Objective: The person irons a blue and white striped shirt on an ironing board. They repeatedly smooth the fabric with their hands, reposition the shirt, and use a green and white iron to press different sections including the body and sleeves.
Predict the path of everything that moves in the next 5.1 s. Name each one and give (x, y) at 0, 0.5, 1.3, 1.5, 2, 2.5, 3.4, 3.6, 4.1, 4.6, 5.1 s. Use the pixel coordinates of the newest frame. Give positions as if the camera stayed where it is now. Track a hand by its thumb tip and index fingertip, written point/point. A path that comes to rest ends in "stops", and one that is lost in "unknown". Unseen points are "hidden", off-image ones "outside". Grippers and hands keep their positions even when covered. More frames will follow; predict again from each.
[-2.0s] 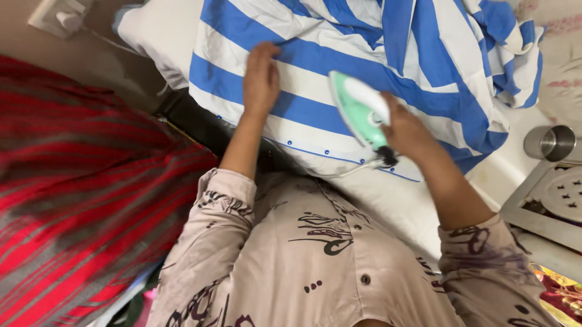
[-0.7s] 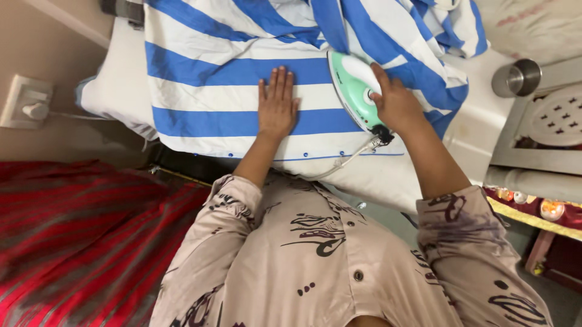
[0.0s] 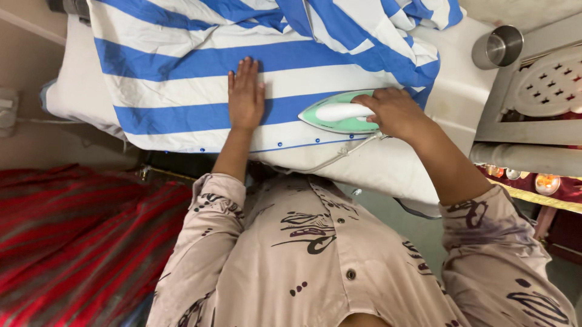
green and white iron: (342, 113) (316, 112) (255, 91) (246, 63) (240, 95) (276, 106) (237, 87) (236, 91) (243, 97) (255, 90) (324, 64)
blue and white striped shirt: (277, 71) (282, 67) (295, 42) (294, 40) (297, 40) (287, 53) (287, 53) (287, 53) (287, 53) (287, 53) (260, 45)
left hand: (261, 81)/(253, 61) (199, 84)/(205, 70) (146, 65)/(112, 58) (154, 67)/(119, 63) (148, 74)/(141, 80) (153, 66)/(133, 53) (95, 56)/(80, 55) (59, 61)/(35, 76) (54, 69)/(48, 87) (81, 46)/(69, 40) (237, 74)/(226, 48)
right hand: (366, 118)/(355, 98) (340, 113)/(321, 101) (275, 85)/(260, 61) (267, 63)/(254, 37) (260, 91)/(243, 69) (300, 105)/(283, 84) (256, 89)/(240, 60) (260, 98)/(244, 68) (264, 103)/(252, 74) (276, 88)/(258, 67) (334, 68)/(336, 40)

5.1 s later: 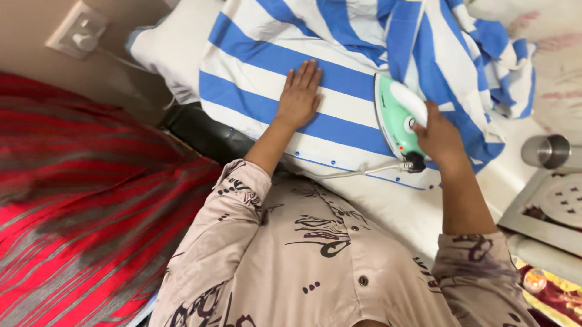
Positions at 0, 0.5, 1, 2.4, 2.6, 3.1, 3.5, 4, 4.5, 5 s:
green and white iron: (400, 116) (400, 141) (437, 156) (565, 231) (531, 220) (408, 164) (350, 88) (325, 62) (301, 47) (341, 95)
blue and white striped shirt: (364, 82) (372, 87) (374, 99) (381, 122) (352, 107) (365, 102) (369, 88) (378, 74) (386, 75) (383, 75)
left hand: (317, 93)/(317, 67) (324, 94)/(321, 67) (330, 106)/(328, 80) (446, 146)/(453, 140) (474, 133)/(483, 125) (366, 44)/(370, 39) (254, 69)/(253, 57) (233, 56)/(212, 36) (236, 53)/(231, 54) (262, 23)/(258, 17)
right hand: (410, 123)/(421, 100) (421, 151)/(424, 127) (450, 169)/(463, 150) (567, 262)/outside (537, 253)/(560, 239) (422, 183)/(431, 154) (361, 100)/(361, 67) (339, 72)/(332, 37) (313, 55)/(307, 15) (358, 108)/(352, 76)

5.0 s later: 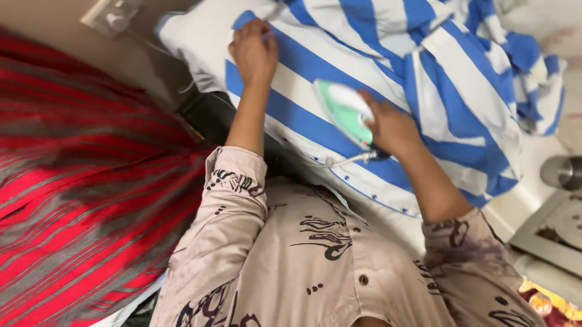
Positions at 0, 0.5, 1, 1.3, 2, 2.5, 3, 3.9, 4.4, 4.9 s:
green and white iron: (347, 113) (467, 156) outside outside (446, 145) (375, 116) (360, 111) (357, 64) (342, 106) (322, 122)
blue and white striped shirt: (391, 95) (373, 105) (359, 100) (416, 125) (426, 124) (435, 123) (442, 114) (444, 106) stops
left hand: (271, 36)/(268, 30) (397, 86)/(406, 82) (495, 147)/(506, 143) (562, 208)/outside unknown
right hand: (364, 127)/(359, 94) (477, 180)/(509, 156) outside outside (454, 177)/(486, 152) (386, 126)/(395, 94) (377, 121)/(379, 86) (367, 70)/(370, 30) (362, 115)/(354, 82) (344, 131)/(330, 101)

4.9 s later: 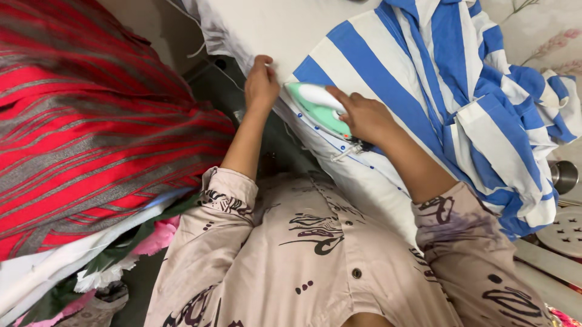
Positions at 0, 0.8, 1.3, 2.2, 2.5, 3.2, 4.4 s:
green and white iron: (320, 109) (380, 110) (385, 50) (359, 60) (347, 69) (409, 82) (417, 107)
left hand: (269, 75)/(268, 61) (315, 79)/(321, 58) (323, 90)/(319, 60) (304, 55)/(296, 41) (279, 28)/(278, 22) (343, 86)/(346, 61) (345, 99)/(347, 69)
right hand: (340, 121)/(330, 89) (392, 125)/(400, 91) (391, 61)/(405, 24) (368, 81)/(373, 44) (356, 90)/(354, 52) (411, 100)/(424, 66) (415, 127)/(430, 97)

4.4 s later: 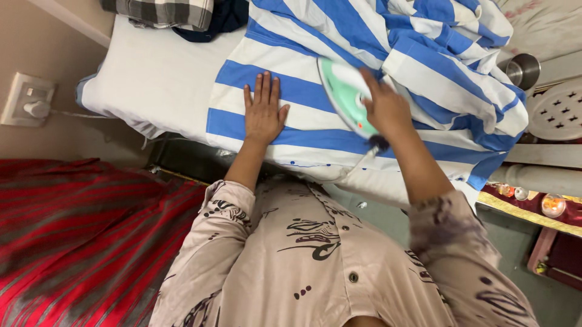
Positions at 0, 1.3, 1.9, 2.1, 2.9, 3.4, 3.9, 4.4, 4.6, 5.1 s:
green and white iron: (348, 96) (550, 116) (544, 123) (536, 117) (490, 119) (483, 105) stops
blue and white striped shirt: (382, 91) (341, 75) (352, 75) (355, 70) (312, 56) (286, 47) (296, 63) (283, 62) (273, 52) (301, 62)
left hand: (288, 105)/(275, 77) (230, 63)/(237, 52) (369, 130)/(383, 118) (340, 111)/(352, 103) (335, 101)/(344, 83) (316, 40)/(294, 53) (246, 25)/(237, 13) (230, 60)/(216, 35) (138, 2)/outside (199, 76)/(195, 59)
right hand: (364, 103)/(363, 69) (518, 121)/(543, 108) (476, 140)/(499, 131) (460, 130)/(493, 119) (431, 129)/(453, 137) (354, 96)/(371, 76) (402, 61)/(414, 45) (366, 85)/(380, 74) (404, 54)/(407, 47) outside

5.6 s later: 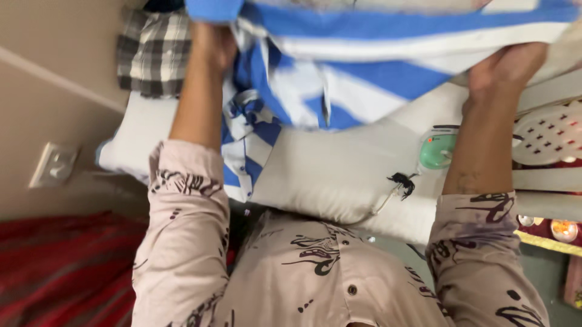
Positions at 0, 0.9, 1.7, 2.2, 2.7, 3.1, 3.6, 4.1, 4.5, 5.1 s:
green and white iron: (441, 150) (441, 150) (484, 150) outside outside (428, 148) (372, 121) (338, 107) (322, 118) (399, 125)
blue and white striped shirt: (336, 68) (282, 94) (283, 105) (287, 100) (291, 105) (293, 99) (292, 98) (298, 98) (297, 100) (291, 103)
left hand: (216, 5)/(230, 3) (164, 116)/(141, 104) (367, 139)/(379, 122) (412, 140)/(418, 129) (436, 172)/(441, 162) (325, 165)/(327, 156) (307, 169)/(308, 163) (308, 170)/(304, 168) (307, 169)/(303, 170) (334, 172)/(337, 157)
right hand: (552, 16)/outside (395, 154)/(392, 136) (459, 163)/(482, 149) (524, 175)/(543, 164) (526, 175)/(542, 165) (406, 149)/(413, 124) (369, 119)/(375, 96) (343, 104)/(346, 83) (330, 118)/(332, 98) (399, 121)/(408, 103)

